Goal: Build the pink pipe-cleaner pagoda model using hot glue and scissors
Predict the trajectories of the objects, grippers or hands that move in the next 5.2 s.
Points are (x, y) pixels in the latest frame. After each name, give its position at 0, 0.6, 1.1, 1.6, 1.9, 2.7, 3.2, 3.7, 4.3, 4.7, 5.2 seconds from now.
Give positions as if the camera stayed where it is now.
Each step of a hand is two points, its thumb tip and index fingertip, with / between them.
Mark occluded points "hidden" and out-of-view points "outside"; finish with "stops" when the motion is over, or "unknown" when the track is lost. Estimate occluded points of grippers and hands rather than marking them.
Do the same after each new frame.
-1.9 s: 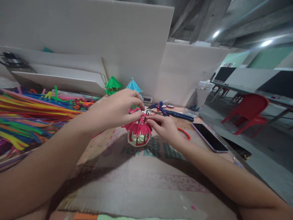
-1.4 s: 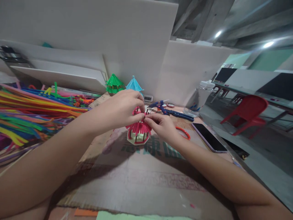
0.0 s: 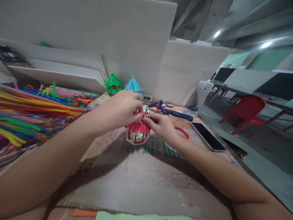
left hand: (140, 112)/(139, 114) (138, 102)/(138, 101) (135, 99)/(132, 102) (135, 112)/(136, 112) (136, 111)/(137, 111) (142, 112)/(142, 114) (140, 109)/(142, 113) (137, 118)/(139, 113) (141, 118)/(140, 116) stops
right hand: (142, 119)/(139, 121) (154, 109)/(152, 114) (150, 115)/(147, 115) (142, 118)/(141, 122) (143, 117)/(141, 122) (143, 118)/(140, 122) (142, 118)/(140, 122) (148, 107)/(147, 111) (140, 111)/(139, 113) (140, 112)/(141, 116) (140, 111)/(142, 116)

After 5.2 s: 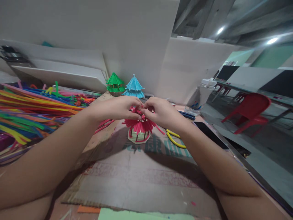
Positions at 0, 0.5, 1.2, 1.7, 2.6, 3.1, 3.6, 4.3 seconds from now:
pink pipe-cleaner pagoda: (139, 125) (139, 125) (138, 126) (139, 126) (139, 126) (140, 124) (141, 124) (149, 129)
left hand: (141, 117)/(140, 115) (142, 111)/(142, 109) (145, 110)/(143, 111) (144, 112)/(143, 112) (144, 112)/(145, 114) (139, 97)/(131, 102) (141, 122)/(143, 102) (143, 132)/(159, 108)
right hand: (141, 110)/(143, 115) (149, 106)/(149, 112) (143, 117)/(144, 123) (144, 117)/(143, 122) (145, 117)/(144, 124) (164, 97)/(165, 106) (163, 111)/(166, 115) (162, 123)/(156, 120)

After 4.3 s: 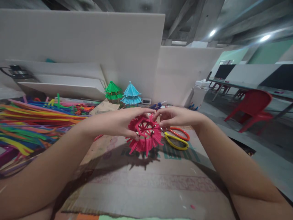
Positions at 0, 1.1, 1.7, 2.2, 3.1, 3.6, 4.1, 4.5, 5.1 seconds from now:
pink pipe-cleaner pagoda: (145, 133) (141, 131) (138, 130) (139, 132) (137, 134) (139, 134) (139, 131) (141, 132) (137, 125)
left hand: (139, 137)/(154, 112) (142, 125)/(145, 111) (133, 121)/(140, 108) (140, 129)/(142, 110) (143, 118)/(143, 118) (142, 129)/(142, 111) (137, 130)/(139, 110) (139, 138)/(140, 107) (124, 117)/(129, 101)
right hand: (157, 126)/(152, 123) (155, 125)/(149, 122) (155, 124)/(150, 121) (151, 121)/(146, 115) (147, 121)/(147, 124) (151, 114)/(154, 115) (154, 115)/(153, 114) (165, 123)/(165, 124) (171, 122)/(169, 121)

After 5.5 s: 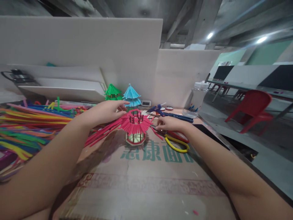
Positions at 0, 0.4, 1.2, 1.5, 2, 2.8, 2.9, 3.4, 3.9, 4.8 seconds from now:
single pink pipe cleaner: (157, 133) (157, 133) (151, 125) (155, 110) (149, 106) (150, 109) (150, 109) (150, 104) (150, 95) (152, 97)
scissors with yellow and orange handles: (170, 137) (173, 134) (184, 136) stops
left hand: (127, 113)/(129, 104) (128, 113)/(130, 104) (132, 107)/(133, 102) (135, 104)/(137, 102) (143, 106)/(143, 105) (147, 110)/(147, 110) (145, 109)/(145, 111) (140, 104)/(137, 111) (127, 94)/(123, 105) (127, 98)/(125, 105)
right hand: (157, 129)/(159, 129) (157, 124)/(162, 123) (150, 129)/(154, 131) (161, 110)/(161, 112) (166, 103)/(164, 106) (158, 111)/(156, 115) (159, 110)/(156, 114) (164, 105)/(158, 106) (172, 98)/(166, 100) (185, 87)/(180, 89)

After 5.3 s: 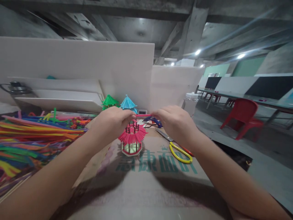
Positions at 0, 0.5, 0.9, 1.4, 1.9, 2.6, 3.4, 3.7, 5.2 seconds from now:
single pink pipe cleaner: (145, 116) (146, 108) (149, 102) (164, 112) (156, 104) (141, 121) (142, 119) (139, 122) (140, 121)
left hand: (132, 114)/(131, 119) (121, 107)/(118, 115) (122, 107)/(120, 115) (132, 113)/(132, 118) (127, 109)/(126, 115) (139, 123)/(137, 126) (133, 119)/(135, 121) (133, 120)/(133, 123) (134, 132)/(136, 128)
right hand: (157, 115)/(151, 117) (169, 108)/(164, 110) (169, 108)/(169, 109) (142, 132)/(139, 129) (167, 112)/(169, 115) (146, 123)/(142, 125) (148, 119)/(146, 121) (145, 123)/(141, 124) (147, 121)/(142, 121)

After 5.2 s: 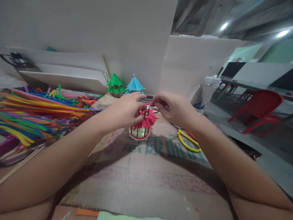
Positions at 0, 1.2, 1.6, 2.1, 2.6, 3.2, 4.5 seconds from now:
single pink pipe cleaner: (150, 104) (151, 111) (168, 117) (230, 107) (161, 101) (145, 105) (143, 111)
left hand: (142, 115)/(144, 111) (140, 76)/(130, 86) (130, 73)/(127, 83) (121, 86)/(118, 88) (125, 96)/(128, 86) (143, 118)/(148, 99) (141, 114)/(144, 107)
right hand: (158, 104)/(152, 105) (150, 109)/(151, 113) (167, 115)/(172, 118) (224, 102)/(231, 102) (171, 99)/(164, 102) (153, 105)/(146, 106) (143, 114)/(144, 116)

